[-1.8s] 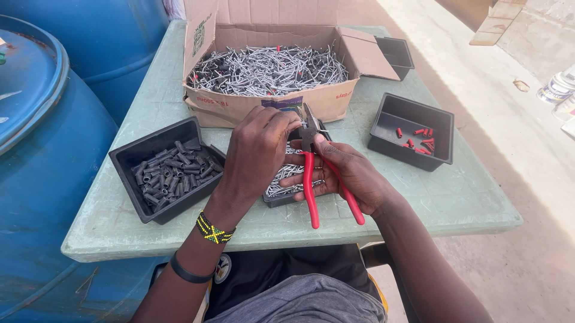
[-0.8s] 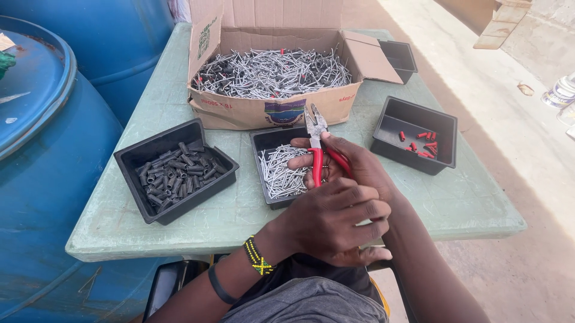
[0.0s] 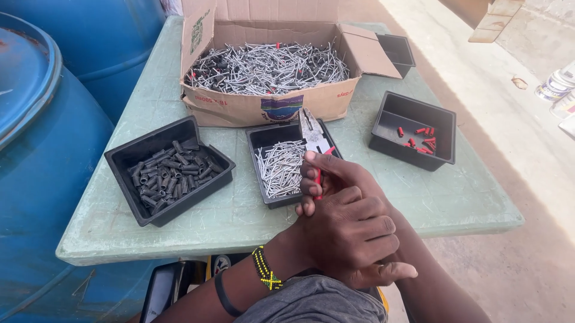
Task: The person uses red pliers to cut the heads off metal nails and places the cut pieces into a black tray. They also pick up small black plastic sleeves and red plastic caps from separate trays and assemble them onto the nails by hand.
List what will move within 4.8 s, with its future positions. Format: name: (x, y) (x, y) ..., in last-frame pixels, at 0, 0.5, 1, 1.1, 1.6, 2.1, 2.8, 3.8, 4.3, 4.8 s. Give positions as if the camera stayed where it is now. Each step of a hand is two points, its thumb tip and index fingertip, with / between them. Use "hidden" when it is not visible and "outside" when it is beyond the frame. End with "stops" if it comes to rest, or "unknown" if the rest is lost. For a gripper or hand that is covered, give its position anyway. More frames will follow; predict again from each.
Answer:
red-handled pliers: (322, 160) (328, 139) (320, 160) (322, 160) (315, 157) (333, 155) (386, 140) (356, 169) stops
silver metal nail: hidden hidden (304, 119) (305, 119) (296, 118) (292, 120) (255, 114) hidden hidden hidden
left hand: (418, 270)/(374, 247) (366, 182)/(365, 177) (289, 129)/(305, 115) (292, 126)/(300, 117) (291, 122)/(292, 120) (280, 120)/(284, 123) (248, 113)/(249, 117) (243, 72)/(262, 67) (267, 65)/(265, 74) (293, 77)/(292, 79)
right hand: (307, 151)/(317, 177) (311, 149)/(307, 161) (308, 147)/(280, 158) (313, 145)/(281, 158) (313, 142)/(278, 153) (331, 134)/(283, 143) (368, 133)/(358, 143) (308, 71)/(299, 67) (308, 73)/(303, 68) (304, 82)/(300, 74)

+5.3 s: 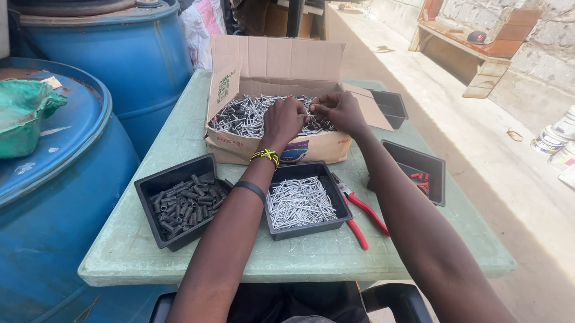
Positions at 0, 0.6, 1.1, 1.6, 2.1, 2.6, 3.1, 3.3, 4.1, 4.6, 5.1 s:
left hand: (303, 115)/(305, 118) (299, 114)/(311, 111) (310, 121)/(315, 123) (296, 97)/(295, 100) (299, 112)/(292, 118) (284, 96)/(277, 91) (286, 100)/(270, 80) (291, 104)/(287, 94) (290, 124)/(297, 123) (286, 124)/(294, 126) (286, 126)/(292, 127)
right hand: (311, 108)/(312, 104) (320, 96)/(320, 87) (316, 102)/(316, 95) (315, 102)/(316, 100) (181, 150)/(175, 147) (288, 83)/(289, 82) (284, 77)/(290, 76) (228, 107)/(227, 103) (309, 126)/(305, 114) (307, 123)/(309, 119) (322, 110)/(331, 95)

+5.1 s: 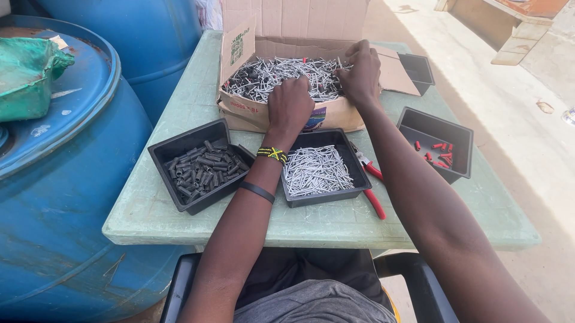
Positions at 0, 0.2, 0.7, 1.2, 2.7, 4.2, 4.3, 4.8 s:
left hand: (299, 91)/(305, 92) (300, 92)/(306, 91) (301, 91)/(305, 91) (324, 68)/(325, 62) (317, 98)/(316, 104) (322, 99)/(315, 105) (326, 99)/(316, 106) (318, 105)/(314, 107)
right hand: (339, 72)/(349, 55) (323, 80)/(322, 82) (320, 79)/(325, 78) (328, 71)/(332, 58) (325, 95)/(323, 89) (327, 99)/(325, 89) (330, 98)/(332, 88) (418, 83)/(414, 81)

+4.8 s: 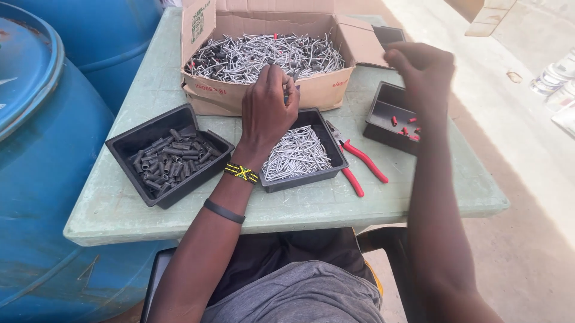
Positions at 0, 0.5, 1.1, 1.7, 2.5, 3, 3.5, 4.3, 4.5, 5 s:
black plastic sleeve: (287, 92) (286, 89) (271, 74) hidden hidden hidden hidden hidden hidden hidden
left hand: (289, 85)/(284, 87) (293, 77)/(290, 84) (268, 64)/(280, 65) (217, 57)/(238, 60) (253, 65)/(270, 74) (262, 69)/(278, 78) (272, 72)/(285, 80) (287, 76)/(290, 66) (286, 76)/(290, 62) (289, 78)/(290, 67)
right hand: (390, 56)/(386, 54) (360, 84)/(355, 69) (281, 46)/(279, 40) (316, 44)/(325, 41) (306, 60)/(308, 60) (303, 63)/(292, 68) (301, 67)/(293, 67) (293, 75)/(289, 61) stops

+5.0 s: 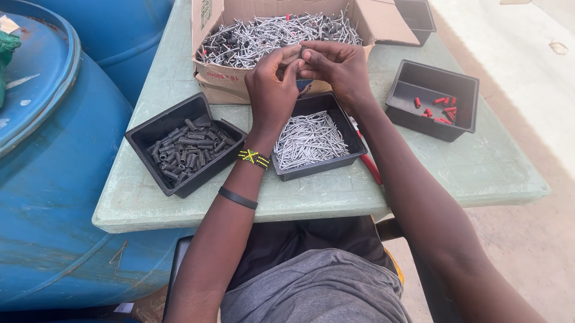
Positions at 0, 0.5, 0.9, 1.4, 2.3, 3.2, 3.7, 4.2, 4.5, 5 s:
left hand: (299, 60)/(300, 48) (289, 59)/(295, 51) (297, 58)/(298, 49) (298, 60)/(300, 51) (297, 64)/(298, 49) (295, 60)/(292, 67) (305, 58)/(305, 47) (301, 58)/(303, 60) (300, 58)/(300, 57) (294, 56)/(294, 61)
right hand: (305, 53)/(300, 44) (302, 56)/(300, 46) (302, 55)/(301, 44) (303, 55)/(302, 45) (301, 58)/(300, 46) (302, 60)/(299, 48) (304, 53)/(302, 44) (302, 62)/(304, 42) (303, 65)/(305, 57) (305, 67)/(304, 49)

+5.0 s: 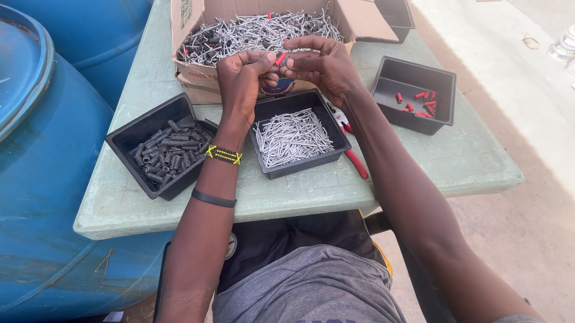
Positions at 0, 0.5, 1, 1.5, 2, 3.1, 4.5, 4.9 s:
red plastic cap: (280, 59) (276, 61) (285, 70) (284, 59) (296, 55) (286, 59) hidden hidden
left hand: (275, 53)/(276, 58) (270, 53)/(273, 56) (280, 56)/(282, 60) (276, 50)/(279, 52) (268, 43)/(269, 40) (158, 59)/(162, 29) (262, 57)/(271, 48) (253, 51)/(261, 49)
right hand: (287, 64)/(285, 46) (282, 64)/(278, 54) (280, 79)/(288, 69) (291, 63)/(294, 59) (302, 57)/(301, 48) (290, 61)/(284, 51) (317, 35)/(309, 25) (279, 53)/(271, 52)

